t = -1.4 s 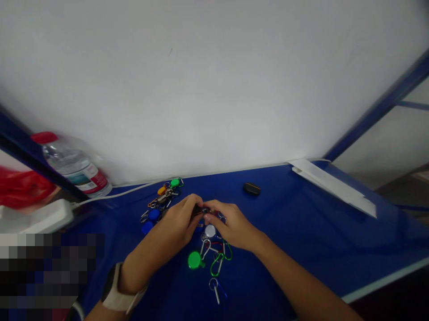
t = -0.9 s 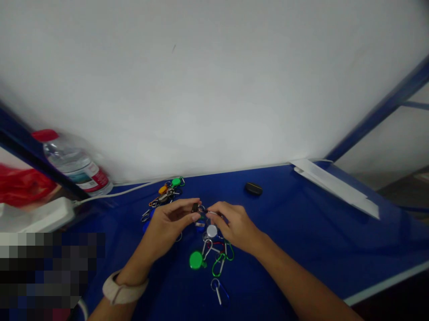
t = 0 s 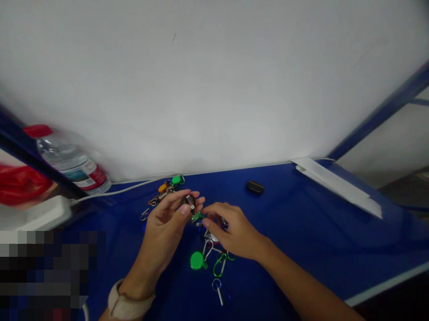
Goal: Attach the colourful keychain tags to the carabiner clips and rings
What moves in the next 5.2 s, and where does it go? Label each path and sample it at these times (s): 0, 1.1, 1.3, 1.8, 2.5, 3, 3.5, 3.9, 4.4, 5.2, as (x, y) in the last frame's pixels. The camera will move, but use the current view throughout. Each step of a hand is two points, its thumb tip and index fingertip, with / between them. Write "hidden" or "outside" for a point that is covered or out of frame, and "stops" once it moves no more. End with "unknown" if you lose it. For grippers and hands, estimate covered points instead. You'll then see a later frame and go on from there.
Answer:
black badge reel keychain: (190, 202) (195, 207) (193, 205) (191, 213) (188, 226) (190, 225) (193, 229) (193, 231) stops
left hand: (190, 205)/(190, 194) (198, 207)/(198, 199) (193, 205)/(195, 198) (195, 208)/(196, 199) (201, 222)/(202, 226) (203, 222)/(204, 230) (205, 224)/(206, 231) (206, 226)/(207, 235) (207, 226)/(208, 236) (207, 228)/(213, 225)
right hand: (204, 222)/(200, 218) (197, 231)/(192, 233) (197, 233)/(193, 230) (209, 219)/(202, 219) (208, 216)/(203, 218) (208, 217)/(201, 211) (208, 214)/(209, 222) (209, 216)/(211, 224) (209, 215)/(210, 225) (220, 221)/(217, 224)

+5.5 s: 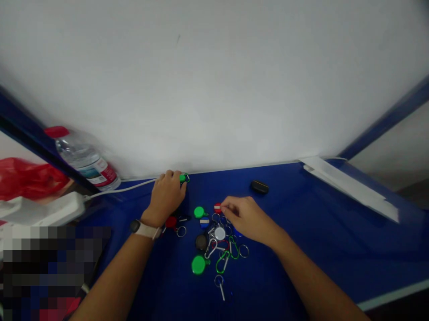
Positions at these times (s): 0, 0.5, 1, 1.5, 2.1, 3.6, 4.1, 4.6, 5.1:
green badge reel keychain: (182, 177) (204, 190) (203, 213) (183, 203) (190, 206) (199, 229) (193, 222) (208, 236) (224, 256)
black badge reel keychain: hidden hidden (176, 186) (176, 186) (176, 186) (176, 186) (176, 186) (176, 186) (185, 191)
green carabiner clip: hidden (213, 200) (221, 210) (229, 220) hidden hidden hidden hidden hidden
left hand: (184, 183)/(182, 177) (206, 197)/(208, 184) (206, 221)/(206, 210) (186, 209)/(183, 200) (198, 209)/(192, 203) (211, 224)/(208, 237) (204, 215)/(203, 227) (214, 236)/(217, 236) (186, 195)/(181, 184)
right hand: (223, 209)/(220, 216) (215, 208)/(213, 184) (211, 211)/(208, 213) (211, 219)/(208, 214) (211, 214)/(208, 218) (207, 218)/(213, 228) (209, 216)/(214, 227) (219, 222)/(224, 231) (220, 212)/(220, 219)

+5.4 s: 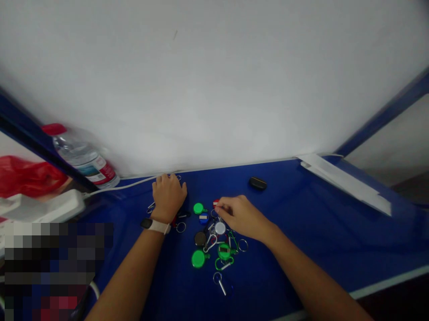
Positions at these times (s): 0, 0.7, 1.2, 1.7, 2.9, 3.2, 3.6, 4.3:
black badge reel keychain: (192, 190) (208, 198) (196, 213) (191, 219) (193, 221) (194, 221) (195, 222) (194, 209)
left hand: (183, 183)/(175, 182) (211, 202)/(213, 184) (200, 216)/(208, 205) (204, 217)/(208, 220) (204, 217)/(208, 219) (204, 218)/(208, 220) (204, 218)/(209, 220) (203, 208)/(198, 208)
right hand: (218, 209)/(220, 218) (220, 200)/(216, 180) (211, 204)/(212, 208) (209, 207)/(210, 215) (209, 211)/(214, 221) (210, 207)/(215, 225) (211, 210)/(213, 221) (220, 219)/(217, 218)

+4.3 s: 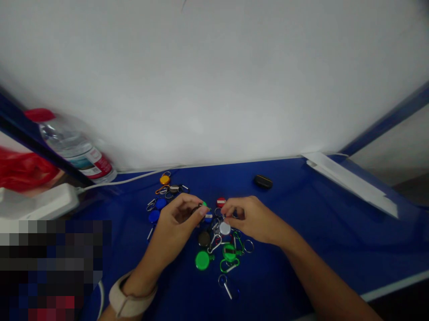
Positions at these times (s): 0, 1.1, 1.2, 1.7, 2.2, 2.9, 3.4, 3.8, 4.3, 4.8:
black badge reel keychain: (199, 209) (210, 213) (210, 214) (212, 230) stops
black badge reel keychain: (174, 189) (174, 189) (174, 189) (175, 190) (176, 190) (200, 210) (201, 216) (167, 196) (191, 204) (196, 206)
black carabiner clip: hidden hidden hidden hidden hidden (229, 208) (225, 214) (232, 218) hidden hidden
left hand: (209, 208)/(202, 207) (210, 212)/(218, 199) (212, 216)/(220, 201) (198, 207)/(199, 195) (176, 193)/(178, 188) (210, 215)/(216, 199) (212, 234)/(213, 210) (176, 201)/(167, 184) (202, 212)/(193, 196) (207, 216)/(201, 199)
right hand: (225, 218)/(221, 217) (242, 182)/(239, 201) (243, 181)/(242, 197) (230, 224)/(236, 219) (227, 205)/(228, 203) (216, 209)/(218, 222) (216, 217)/(216, 232) (221, 219)/(222, 225) (236, 230)/(232, 225) (201, 229)/(203, 234)

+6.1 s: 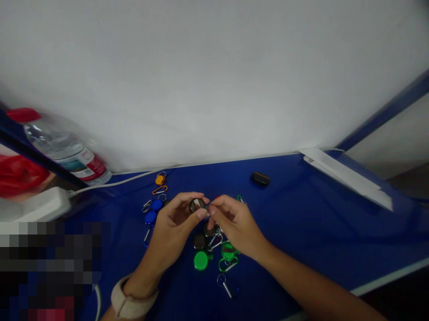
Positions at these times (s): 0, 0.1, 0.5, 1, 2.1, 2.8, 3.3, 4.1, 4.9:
black badge reel keychain: (197, 206) (197, 206) (194, 204) (197, 204) (202, 222) (193, 230) (193, 230) hidden hidden
orange badge reel keychain: (160, 179) (160, 179) (160, 179) (160, 179) (160, 179) (160, 179) (203, 193) (205, 197) (211, 209)
left hand: (207, 210)/(203, 198) (208, 209)/(205, 198) (204, 206)/(201, 195) (208, 207)/(202, 197) (218, 224)/(217, 220) (167, 179)/(160, 176) (205, 200)/(204, 190) (208, 199)/(207, 197) (215, 208)/(220, 207)
right hand: (207, 207)/(207, 213) (208, 212)/(205, 205) (207, 223)/(205, 222) (216, 204)/(216, 213) (220, 206)/(226, 219) (222, 206)/(225, 218) (204, 219)/(207, 196) (214, 205)/(208, 202) (222, 200)/(226, 210)

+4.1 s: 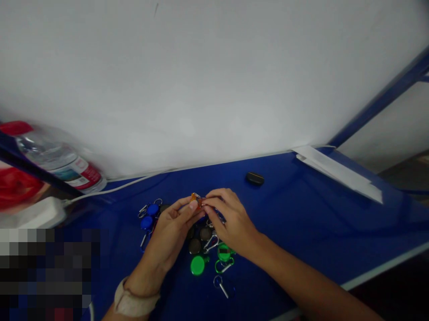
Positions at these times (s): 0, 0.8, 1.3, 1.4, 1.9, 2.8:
orange badge reel keychain: (196, 200) (202, 212) stops
left hand: (201, 202)/(201, 199) (207, 211)/(213, 209) (205, 210)/(210, 212) (204, 209)/(208, 211) (206, 212)/(207, 229) (205, 209)/(204, 225)
right hand: (207, 208)/(201, 205) (216, 202)/(220, 211) (212, 207)/(211, 210) (213, 205)/(213, 207) (209, 207)/(210, 210) (209, 205)/(214, 213)

